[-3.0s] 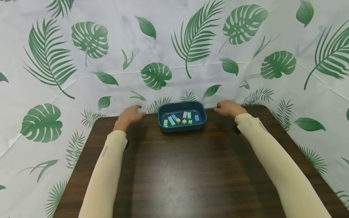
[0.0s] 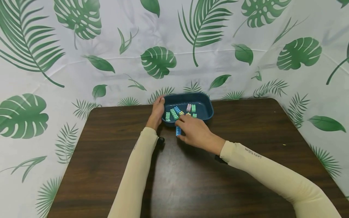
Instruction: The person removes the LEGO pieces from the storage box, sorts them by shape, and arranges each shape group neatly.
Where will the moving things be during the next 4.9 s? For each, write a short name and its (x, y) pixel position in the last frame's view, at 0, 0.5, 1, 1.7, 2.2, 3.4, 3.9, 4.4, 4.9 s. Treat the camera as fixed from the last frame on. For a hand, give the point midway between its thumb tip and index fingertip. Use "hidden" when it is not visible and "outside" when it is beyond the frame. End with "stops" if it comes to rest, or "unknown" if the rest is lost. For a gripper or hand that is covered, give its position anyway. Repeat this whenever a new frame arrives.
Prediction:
blue rectangular LEGO brick: (178, 130) (174, 140) stops
green rectangular LEGO brick: (194, 108) (194, 108) (194, 108) (194, 108) (194, 108) (194, 108) (195, 108) (189, 111) (182, 134)
right hand: (178, 131) (175, 141) (174, 143) (189, 114) (197, 105) (195, 109) (195, 109) (189, 112) (184, 135)

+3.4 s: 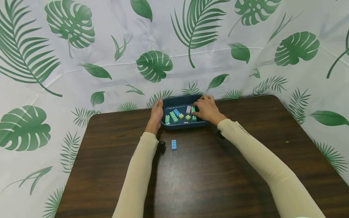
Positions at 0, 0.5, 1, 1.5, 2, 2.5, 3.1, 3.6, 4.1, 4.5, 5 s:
green rectangular LEGO brick: (193, 110) (194, 109) (187, 113) (181, 136) (181, 143) stops
right hand: (194, 110) (194, 110) (188, 114) (183, 138) (183, 144) (184, 145) (183, 139) (183, 113) (189, 108) (188, 109) (188, 111)

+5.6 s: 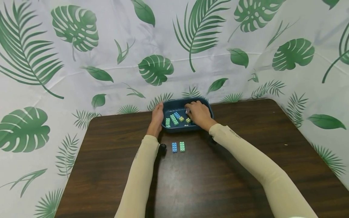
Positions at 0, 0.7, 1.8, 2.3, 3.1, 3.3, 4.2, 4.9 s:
pink rectangular LEGO brick: (188, 111) (179, 121) (189, 147) stops
right hand: (187, 110) (179, 123) (189, 148) (189, 148) (193, 120) (194, 116) (195, 121) (195, 121)

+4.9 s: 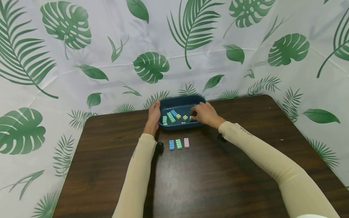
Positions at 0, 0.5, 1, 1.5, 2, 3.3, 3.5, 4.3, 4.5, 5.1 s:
blue rectangular LEGO brick: (174, 113) (174, 113) (174, 113) (173, 112) (173, 112) (192, 131) (194, 140) (197, 143) stops
right hand: (192, 119) (181, 117) (174, 114) (173, 113) (173, 113) (193, 135) (196, 142) (199, 146) (199, 146) (199, 140)

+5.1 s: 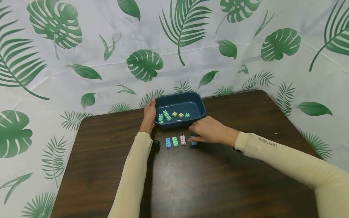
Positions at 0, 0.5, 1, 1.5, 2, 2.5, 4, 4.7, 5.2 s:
green rectangular LEGO brick: (166, 114) (166, 114) (166, 114) (165, 114) (165, 114) (165, 110) (201, 139) stops
right hand: (194, 137) (175, 118) (165, 110) (166, 112) (167, 114) (167, 111) (202, 140) stops

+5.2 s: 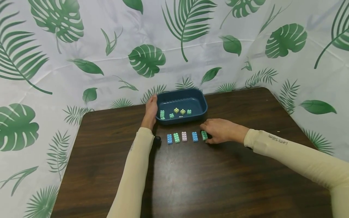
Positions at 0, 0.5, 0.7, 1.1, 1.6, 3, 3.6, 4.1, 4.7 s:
green rectangular LEGO brick: (162, 114) (162, 114) (162, 114) (162, 114) (161, 115) (187, 111) (209, 131) (213, 133) (213, 133)
right hand: (206, 136) (186, 122) (176, 116) (165, 108) (161, 111) (186, 113) (210, 133) (213, 135) (213, 135)

